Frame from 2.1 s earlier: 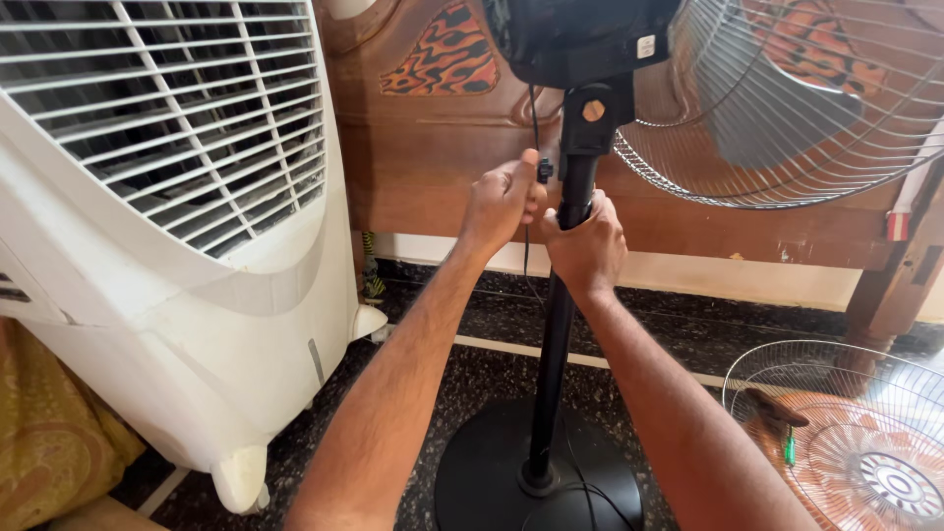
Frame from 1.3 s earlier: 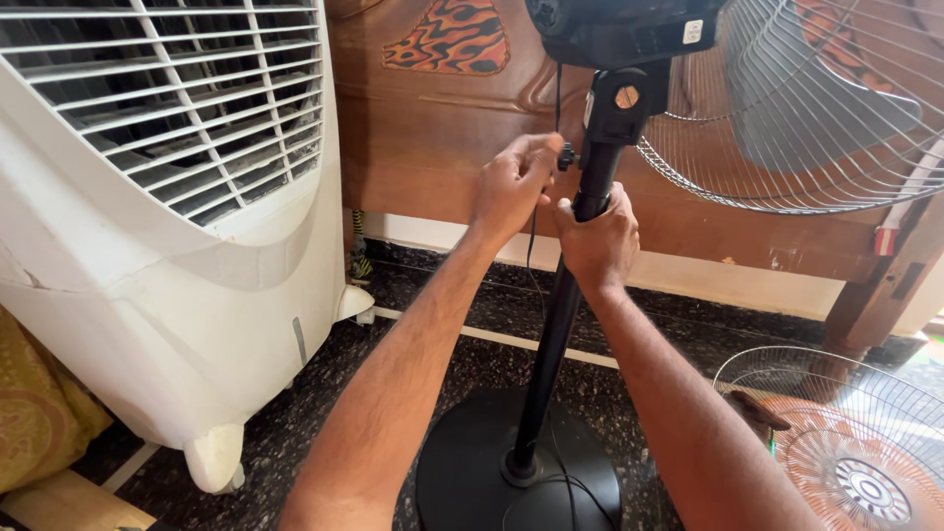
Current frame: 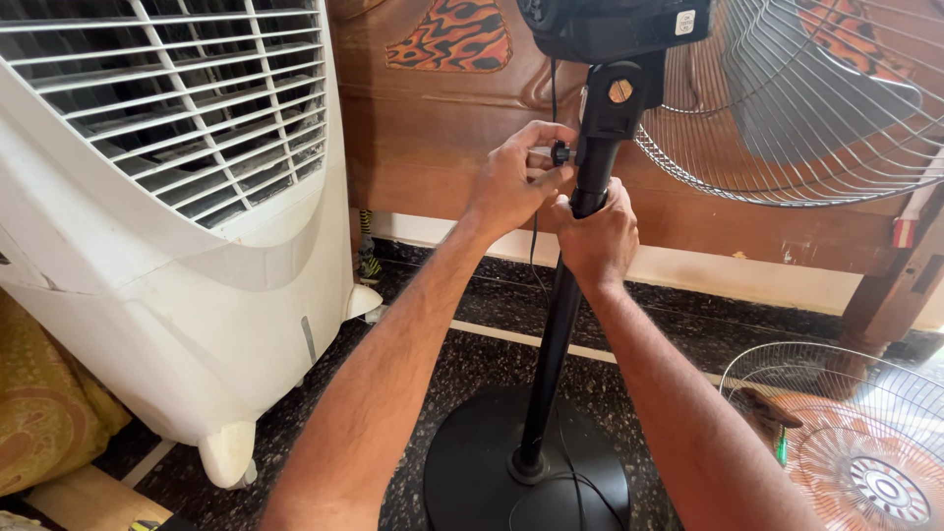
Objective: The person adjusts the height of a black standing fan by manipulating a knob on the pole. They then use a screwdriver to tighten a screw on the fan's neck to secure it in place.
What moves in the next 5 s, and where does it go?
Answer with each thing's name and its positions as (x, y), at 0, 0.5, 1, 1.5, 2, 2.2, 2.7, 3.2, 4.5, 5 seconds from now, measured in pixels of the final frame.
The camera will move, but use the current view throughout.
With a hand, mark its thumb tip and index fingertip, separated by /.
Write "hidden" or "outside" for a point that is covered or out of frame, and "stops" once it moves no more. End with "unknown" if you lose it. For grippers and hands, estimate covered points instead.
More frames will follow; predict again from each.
left hand: (570, 173)/(567, 137) (564, 137)/(565, 160) (565, 168)/(566, 139) (548, 129)/(550, 163) (547, 174)/(537, 174) (532, 151)/(541, 166) (561, 158)/(564, 137) (554, 137)/(554, 154) (560, 147)/(560, 146) (555, 149)/(558, 151)

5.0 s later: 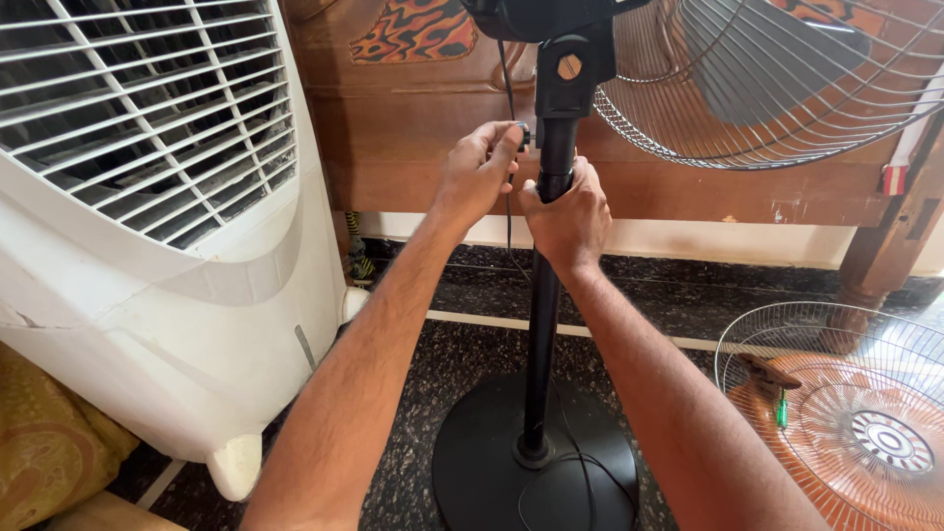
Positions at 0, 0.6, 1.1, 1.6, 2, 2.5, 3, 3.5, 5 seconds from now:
left hand: (518, 130)/(525, 132) (518, 125)/(525, 143) (524, 131)/(523, 112) (538, 151)/(521, 98) (531, 155)/(519, 129) (517, 147)/(517, 133) (531, 151)/(521, 122) (529, 154)/(512, 131) (536, 151)/(513, 129)

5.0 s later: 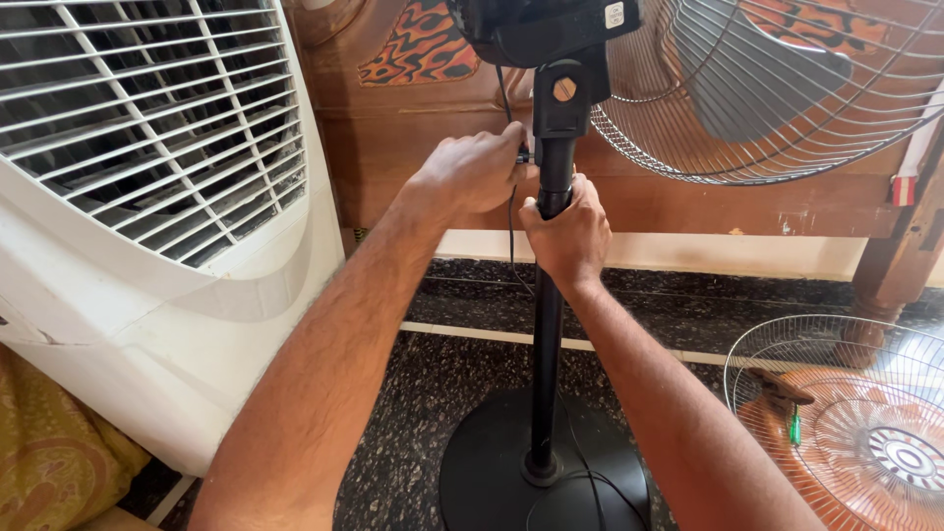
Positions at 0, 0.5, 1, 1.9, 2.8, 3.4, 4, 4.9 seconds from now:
left hand: (532, 169)/(509, 149) (524, 151)/(527, 172) (520, 138)/(531, 178) (521, 146)/(527, 156) (517, 148)/(525, 160) (525, 174)/(522, 133) (525, 173)/(517, 132) (536, 179)/(518, 134)

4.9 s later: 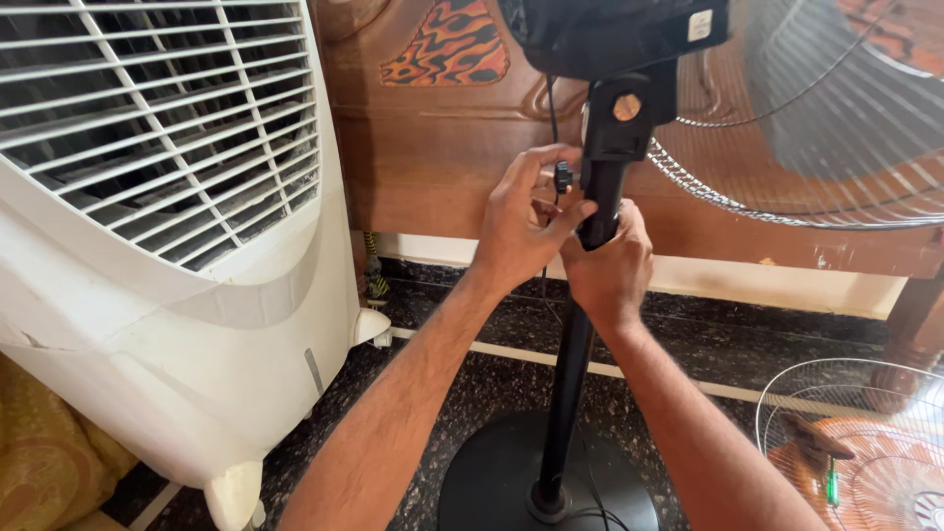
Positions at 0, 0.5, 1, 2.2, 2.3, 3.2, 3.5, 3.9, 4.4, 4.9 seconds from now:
left hand: (589, 202)/(574, 151) (564, 167)/(569, 177) (576, 190)/(568, 153) (579, 192)/(562, 156) (578, 204)/(570, 164) (575, 206)/(560, 155) (567, 183)/(567, 164) (567, 151)/(564, 200) (566, 141)/(567, 176) (567, 196)/(561, 161)

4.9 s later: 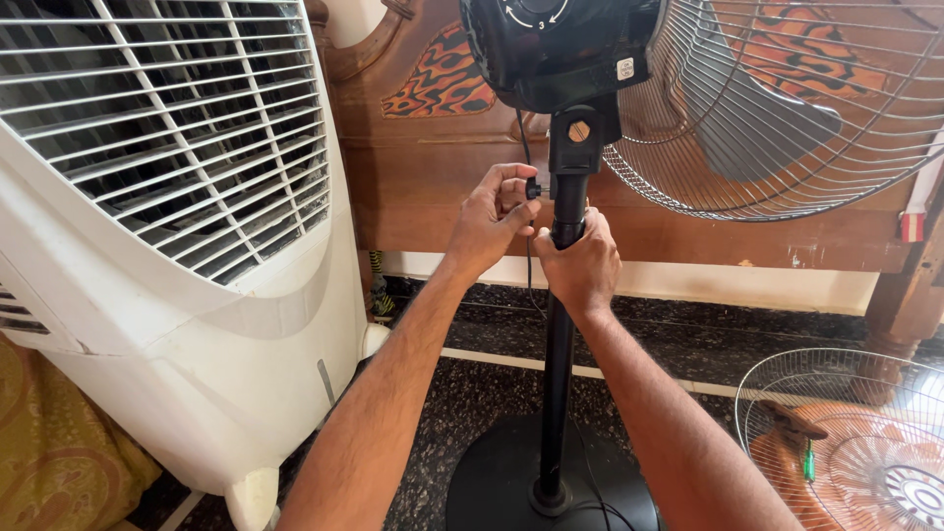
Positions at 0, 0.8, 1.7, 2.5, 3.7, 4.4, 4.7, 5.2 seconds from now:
black star knob with threaded bolt: (534, 189) (535, 191) (483, 193) (564, 358) (578, 371) (562, 364) (576, 373) (594, 386)
blue-handled screwdriver: hidden hidden hidden (634, 408) (653, 412) (669, 432) (653, 443) (645, 451)
left hand: (536, 204)/(530, 174) (527, 156)/(538, 211) (467, 175)/(497, 199) (560, 370)/(570, 347) (563, 363)/(574, 358) (537, 360)/(562, 360) (553, 365)/(571, 363) (575, 390)/(581, 372)
right hand: (543, 236)/(567, 230) (543, 235)/(567, 228) (542, 231)/(572, 227) (589, 381)/(581, 365) (603, 403)/(597, 365) (687, 379)/(654, 372) (662, 380)/(632, 367) (596, 404)/(600, 374)

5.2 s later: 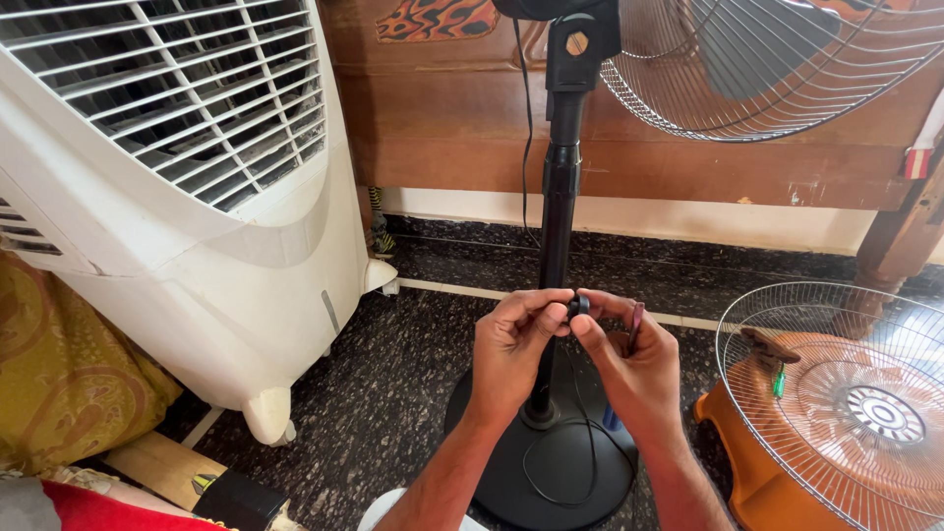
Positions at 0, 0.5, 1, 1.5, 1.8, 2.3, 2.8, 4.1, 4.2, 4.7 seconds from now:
blue-handled screwdriver: (624, 366) (624, 362) (627, 362) (629, 364) (632, 364) (633, 364) (638, 365) (638, 357) stops
right hand: (580, 324)/(585, 298) (569, 336)/(588, 300) (575, 331)/(593, 296) (583, 327)/(598, 292) (586, 329)/(598, 293) (587, 330)/(598, 289) (590, 332)/(607, 287) (591, 321)/(596, 286) (591, 321)/(596, 286) (581, 324)/(596, 299)

